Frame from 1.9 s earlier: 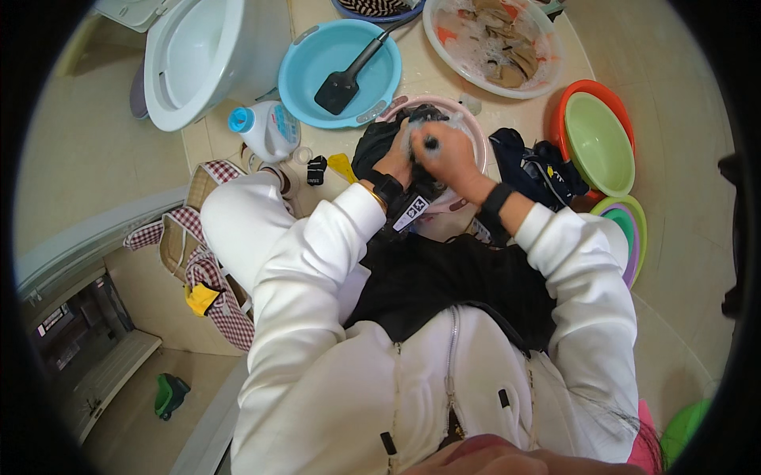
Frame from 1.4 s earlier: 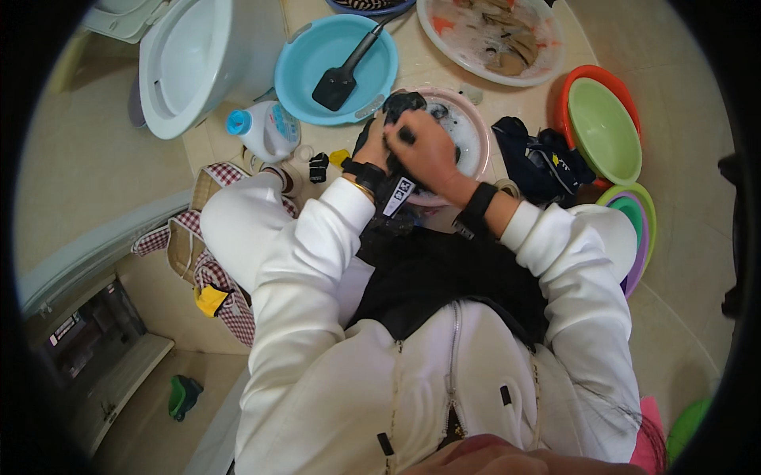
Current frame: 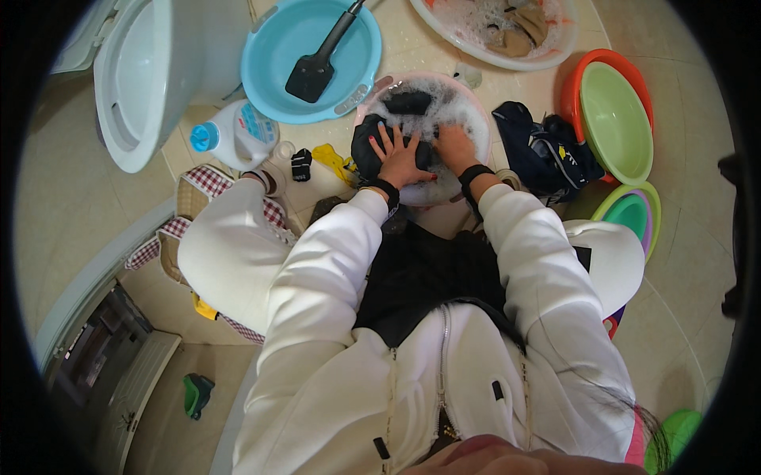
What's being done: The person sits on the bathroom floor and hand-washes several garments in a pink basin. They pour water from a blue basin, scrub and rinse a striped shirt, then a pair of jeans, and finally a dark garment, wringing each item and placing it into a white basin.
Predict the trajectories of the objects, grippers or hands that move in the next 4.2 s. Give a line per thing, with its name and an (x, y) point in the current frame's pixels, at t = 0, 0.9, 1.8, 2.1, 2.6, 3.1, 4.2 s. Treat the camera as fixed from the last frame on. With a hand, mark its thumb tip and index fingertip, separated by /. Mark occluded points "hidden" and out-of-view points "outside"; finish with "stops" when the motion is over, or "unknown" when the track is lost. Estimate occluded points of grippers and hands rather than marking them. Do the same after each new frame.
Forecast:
dark wet garment: (392, 133) (477, 147) (413, 159) (437, 179) (421, 184) (422, 172) (419, 129)
left hand: (433, 180)/(415, 130) (449, 179)/(447, 122) (411, 162)/(421, 119) (441, 189)/(436, 135) (394, 97)/(448, 126) (411, 105)/(441, 113) (386, 98)/(411, 100)

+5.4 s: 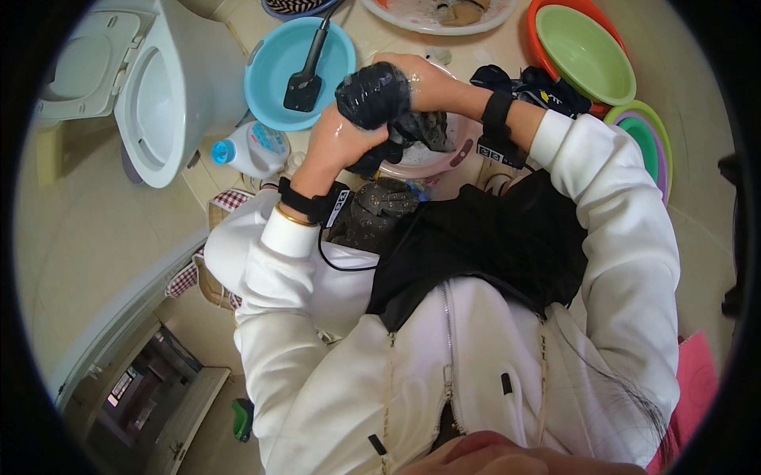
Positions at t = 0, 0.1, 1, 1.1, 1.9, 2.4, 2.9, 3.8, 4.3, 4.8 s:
dark wet garment: (380, 104) (378, 99) (384, 72) (384, 75) (382, 70) (385, 67) (380, 65) outside outside outside
left hand: (387, 126)/(370, 101) (380, 118)/(366, 91) (343, 114)/(364, 70) (354, 108)/(369, 71) (354, 70)/(359, 57) (352, 64)/(362, 55) (355, 71)/(364, 65) (337, 83)/(332, 63) (314, 133)/(317, 119) (304, 139)/(301, 129)
right hand: (380, 99)/(371, 77) (377, 91)/(373, 72) (391, 34)/(375, 27) (386, 32)/(365, 26) (420, 131)/(398, 82) (393, 118)/(386, 85) (398, 120)/(384, 85) outside outside (422, 69)/(415, 52)

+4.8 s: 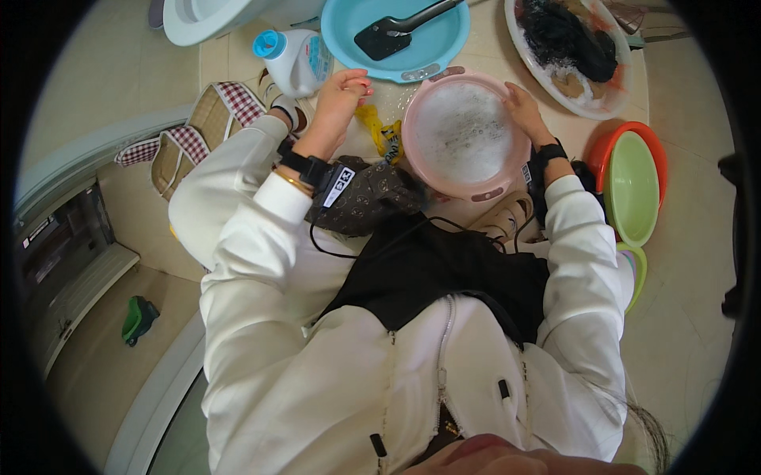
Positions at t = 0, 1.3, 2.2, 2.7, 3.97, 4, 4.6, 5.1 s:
yellow sock with lettering: (382, 133) (433, 129) (457, 125) (469, 138) stops
left hand: (364, 86)/(366, 74) (420, 111)/(427, 108) (426, 140)/(433, 107) (428, 108)/(432, 88) (223, 41)/(220, 28) (227, 39)/(224, 25) (182, 58)/(178, 42) (196, 66)/(191, 54)
right hand: (502, 98)/(507, 80) (446, 97)/(416, 102) (493, 103)/(486, 92) (501, 91)/(494, 77) (509, 224)/(508, 229) (510, 225)/(508, 230) (509, 233)/(508, 233) (537, 228)/(531, 219)

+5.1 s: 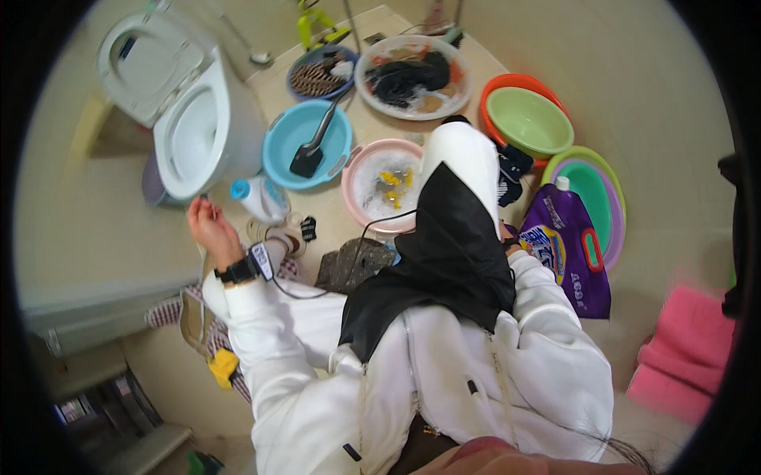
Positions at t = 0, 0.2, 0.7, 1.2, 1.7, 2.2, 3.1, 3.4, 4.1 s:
white sock with dark trim: hidden hidden hidden hidden hidden (507, 96) (394, 87) (399, 150) (445, 136)
left hand: (202, 205)/(197, 198) (206, 205)/(200, 198) (210, 201)/(203, 193) (208, 201)/(202, 193) (205, 215)/(196, 208) (210, 202)/(203, 194) (169, 209)/(151, 196) (89, 346)/(81, 341) (310, 259)/(308, 260)
right hand: (489, 211)/(483, 210) (495, 209)/(490, 210) (499, 198)/(494, 200) (504, 192)/(500, 195) (496, 178)/(492, 182) (516, 67)/(513, 68) outside (376, 85)/(367, 94) (428, 93)/(425, 98)

